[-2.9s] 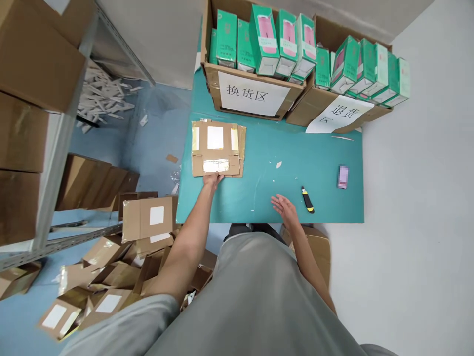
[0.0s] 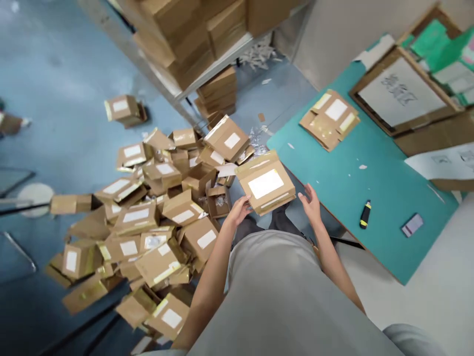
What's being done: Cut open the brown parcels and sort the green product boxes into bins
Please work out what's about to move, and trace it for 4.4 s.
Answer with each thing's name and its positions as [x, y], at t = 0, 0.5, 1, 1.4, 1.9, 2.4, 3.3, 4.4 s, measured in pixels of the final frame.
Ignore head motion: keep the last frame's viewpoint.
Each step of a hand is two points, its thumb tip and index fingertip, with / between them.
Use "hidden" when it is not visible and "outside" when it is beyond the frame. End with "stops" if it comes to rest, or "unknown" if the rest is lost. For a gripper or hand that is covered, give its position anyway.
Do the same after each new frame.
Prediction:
small brown cardboard box with white label: [265, 183] [361, 179] [369, 174] [370, 168] [368, 164] [369, 174] [369, 171] [336, 114]
left hand: [251, 196]/[253, 196] [339, 174]/[329, 174] [341, 189]/[338, 172] [351, 193]/[355, 183] [359, 173]/[348, 173] [345, 182]/[343, 156] [338, 163]/[328, 163] [310, 129]/[306, 125]
right hand: [298, 194]/[304, 184] [358, 201]/[356, 201] [360, 199]/[358, 195] [352, 188]/[354, 181] [359, 181]/[377, 182] [363, 192]/[362, 185] [376, 193]/[368, 186] [338, 136]/[338, 135]

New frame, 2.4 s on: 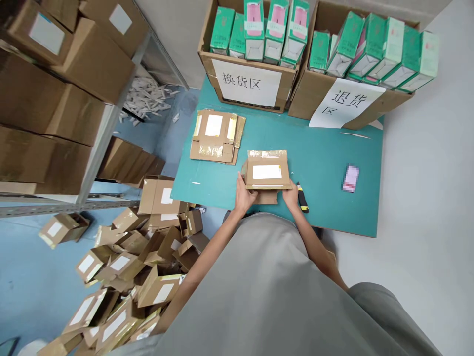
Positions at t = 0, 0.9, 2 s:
small brown cardboard box with white label: [267, 174] [254, 179] [210, 135]
left hand: [257, 190]/[239, 169] [232, 184]/[229, 185] [199, 161]/[193, 160]
right hand: [282, 186]/[280, 179] [277, 192]/[275, 184] [231, 149]/[234, 145]

